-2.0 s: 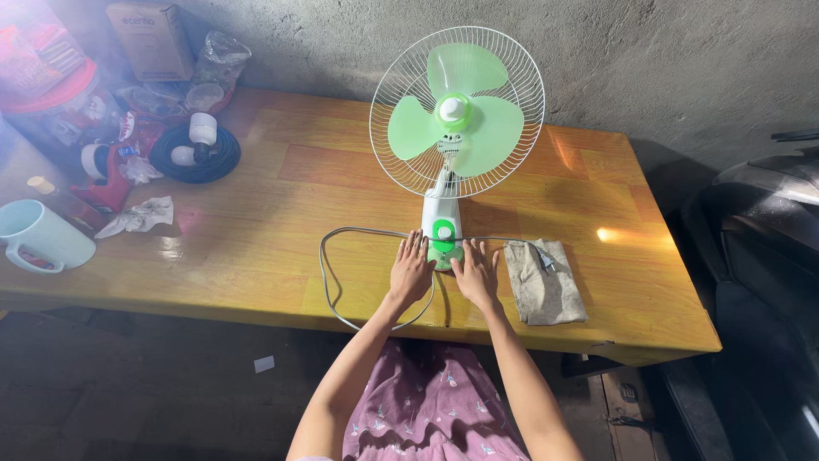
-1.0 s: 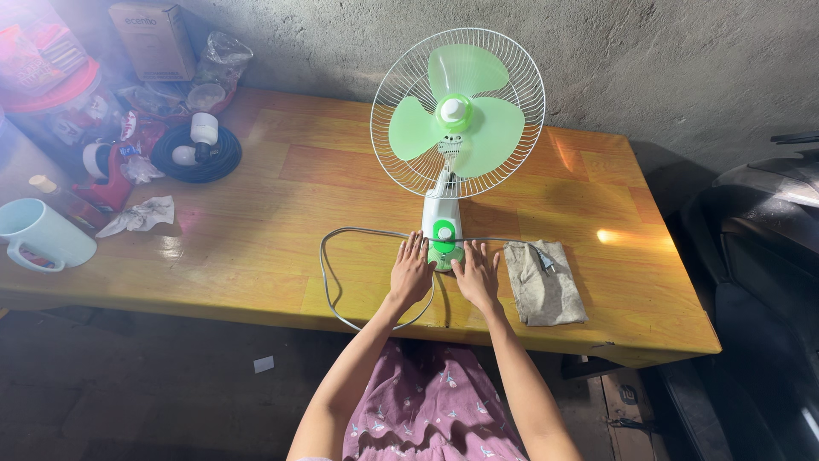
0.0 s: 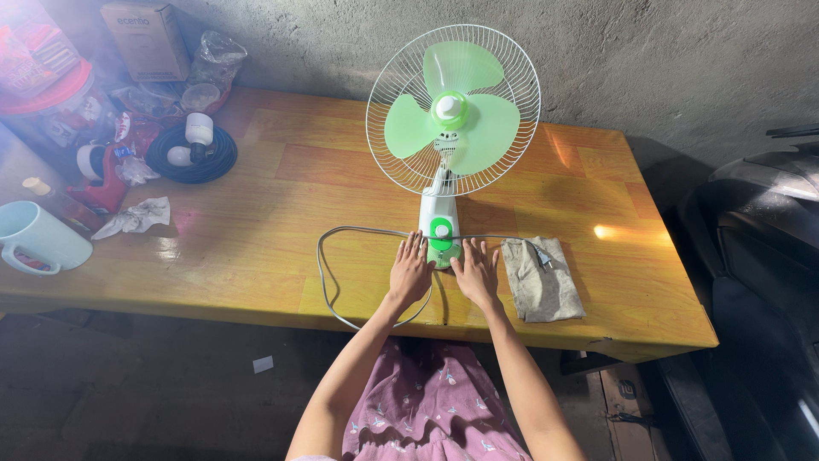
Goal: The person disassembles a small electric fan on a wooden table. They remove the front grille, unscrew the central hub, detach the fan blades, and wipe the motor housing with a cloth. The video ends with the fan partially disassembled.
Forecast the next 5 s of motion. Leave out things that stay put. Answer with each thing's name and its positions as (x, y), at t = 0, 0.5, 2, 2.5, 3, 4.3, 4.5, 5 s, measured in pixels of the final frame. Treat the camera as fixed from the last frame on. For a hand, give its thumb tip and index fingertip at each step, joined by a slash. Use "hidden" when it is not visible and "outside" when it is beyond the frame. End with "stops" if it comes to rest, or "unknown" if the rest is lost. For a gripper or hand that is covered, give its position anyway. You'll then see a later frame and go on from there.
grey power cord with plug: (383, 232) (383, 232) (392, 229) (396, 217) (422, 213) (504, 217) (493, 207) (495, 205)
left hand: (433, 262)/(423, 237) (442, 261)/(438, 237) (397, 245)/(404, 229) (417, 236)/(432, 210) (380, 251)/(381, 258) (497, 267)/(501, 272) (492, 255)/(494, 262) (490, 250)/(491, 256)
right hand: (453, 258)/(467, 238) (466, 255)/(478, 239) (485, 228)/(488, 232) (463, 230)/(454, 222) (572, 214)/(557, 217) (522, 190)/(515, 194) (510, 190)/(503, 202) (486, 237)/(487, 241)

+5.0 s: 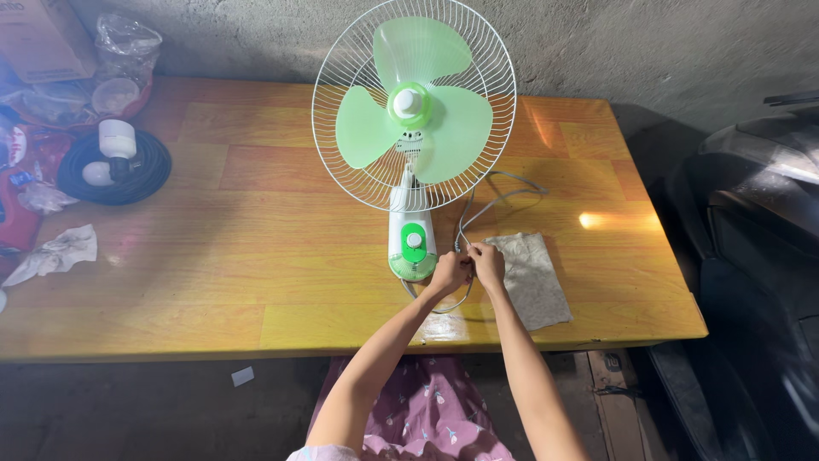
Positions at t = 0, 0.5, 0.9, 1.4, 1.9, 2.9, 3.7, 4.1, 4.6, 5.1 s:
green and white electric fan: (411, 134) (411, 134) (411, 134) (415, 139) (422, 155) (427, 208) (426, 203) (425, 203) (419, 211) (407, 209)
grey power cord with plug: (473, 223) (471, 220) (481, 238) (529, 303) stops
left hand: (471, 262)/(473, 268) (450, 261)/(451, 245) (436, 254)/(437, 237) (373, 201)/(325, 188) (385, 225)/(346, 204) (437, 209)/(398, 167) (442, 227)/(393, 188) (349, 198)/(345, 182) (308, 225)/(278, 185) (367, 235)/(319, 205)
right hand: (467, 245)/(467, 247) (455, 236)/(460, 236) (470, 220)/(481, 206) (453, 196)/(483, 177) (463, 217)/(491, 196) (482, 281)/(519, 258) (529, 217)/(523, 223) (523, 195)/(517, 198) (521, 195)/(514, 197) (506, 193)/(501, 194)

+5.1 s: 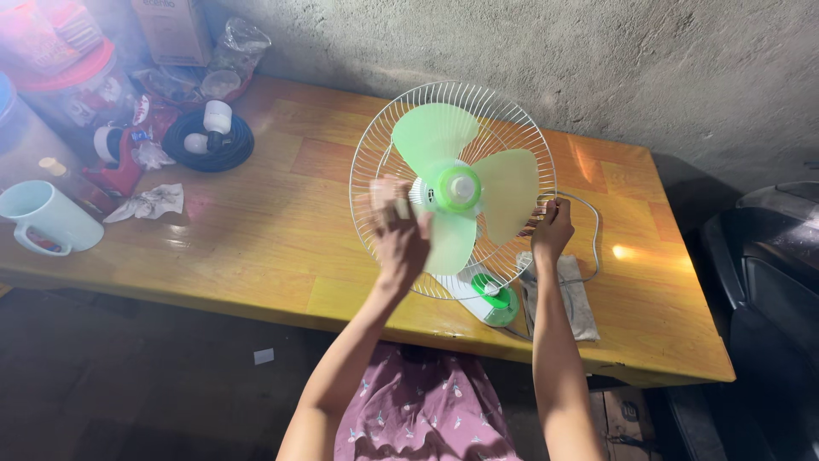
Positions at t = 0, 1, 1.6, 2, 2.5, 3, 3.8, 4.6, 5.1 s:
green and white electric fan: (457, 207) (451, 209) (454, 214) (451, 216) (451, 214) (455, 215) (463, 206) (471, 205) (478, 203)
left hand: (432, 212)/(400, 180) (453, 217)/(429, 196) (451, 219)/(427, 188) (460, 223)/(431, 172) (453, 221)/(430, 171) (456, 219)/(440, 171) (459, 209)/(452, 161) (467, 207)/(456, 160) (477, 204)/(468, 159)
right hand: (550, 202)/(544, 203) (451, 202)/(456, 179) (450, 200)/(462, 181) (449, 208)/(460, 188) (446, 198)/(457, 184) (442, 190)/(467, 192) (452, 188)/(477, 185) (572, 181)/(575, 176) (559, 192)/(578, 178)

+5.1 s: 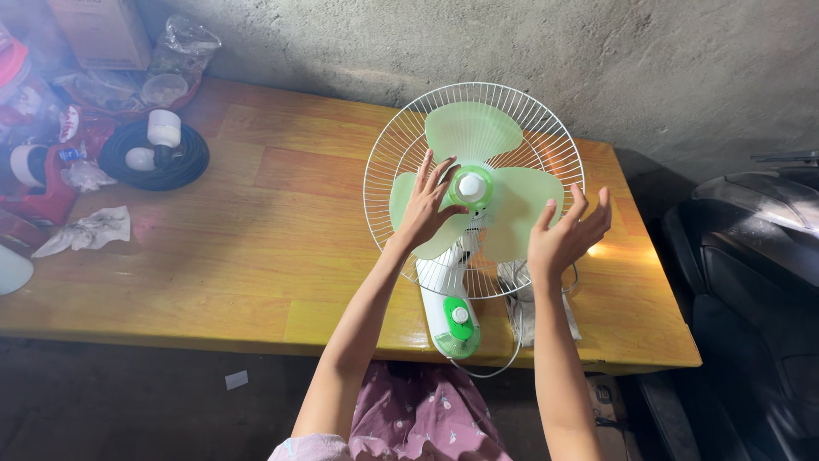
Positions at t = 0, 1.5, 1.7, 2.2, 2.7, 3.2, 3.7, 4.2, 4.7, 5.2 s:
left hand: (468, 214)/(457, 167) (466, 221)/(415, 168) (465, 221)/(439, 175) (464, 222)/(421, 169) stops
right hand: (554, 202)/(575, 188) (452, 203)/(474, 188) (459, 210)/(473, 189) (454, 205)/(469, 189) (455, 204)/(462, 184) (461, 209)/(468, 177) (468, 205)/(477, 196) (450, 208)/(477, 195) (459, 208)/(460, 187) (455, 214)/(473, 194)

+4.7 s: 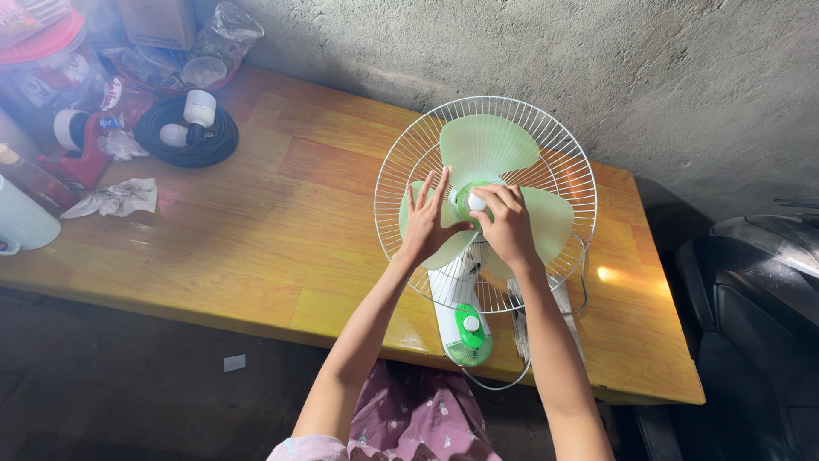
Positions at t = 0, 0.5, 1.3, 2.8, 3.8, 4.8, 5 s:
right hand: (472, 212)/(475, 192) (468, 218)/(488, 200) (470, 218)/(486, 196) (468, 216)/(491, 209) (473, 216)/(470, 187) (468, 212)/(477, 188) (460, 204)/(492, 193)

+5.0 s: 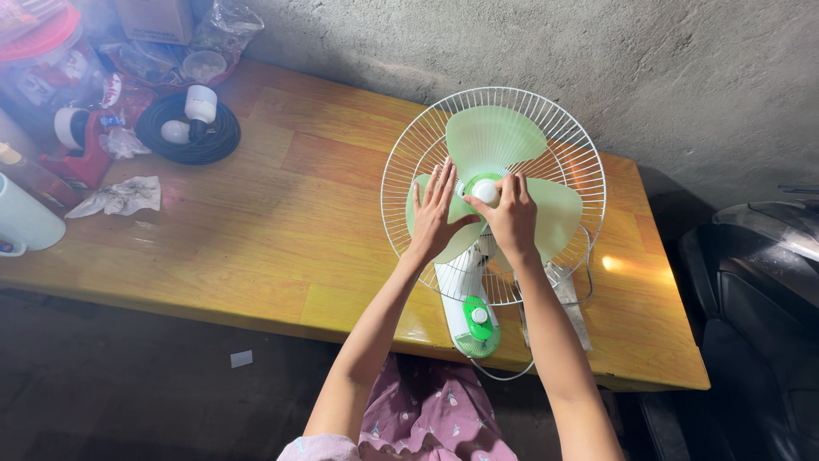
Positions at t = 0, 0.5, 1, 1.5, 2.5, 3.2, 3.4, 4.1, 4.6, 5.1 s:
right hand: (466, 198)/(498, 186) (480, 208)/(484, 184) (465, 204)/(500, 189) (463, 197)/(492, 186) (470, 201)/(501, 193) (463, 200)/(500, 188) (474, 213)/(482, 180) (478, 215)/(486, 180) (464, 193)/(502, 183) (482, 205)/(479, 180)

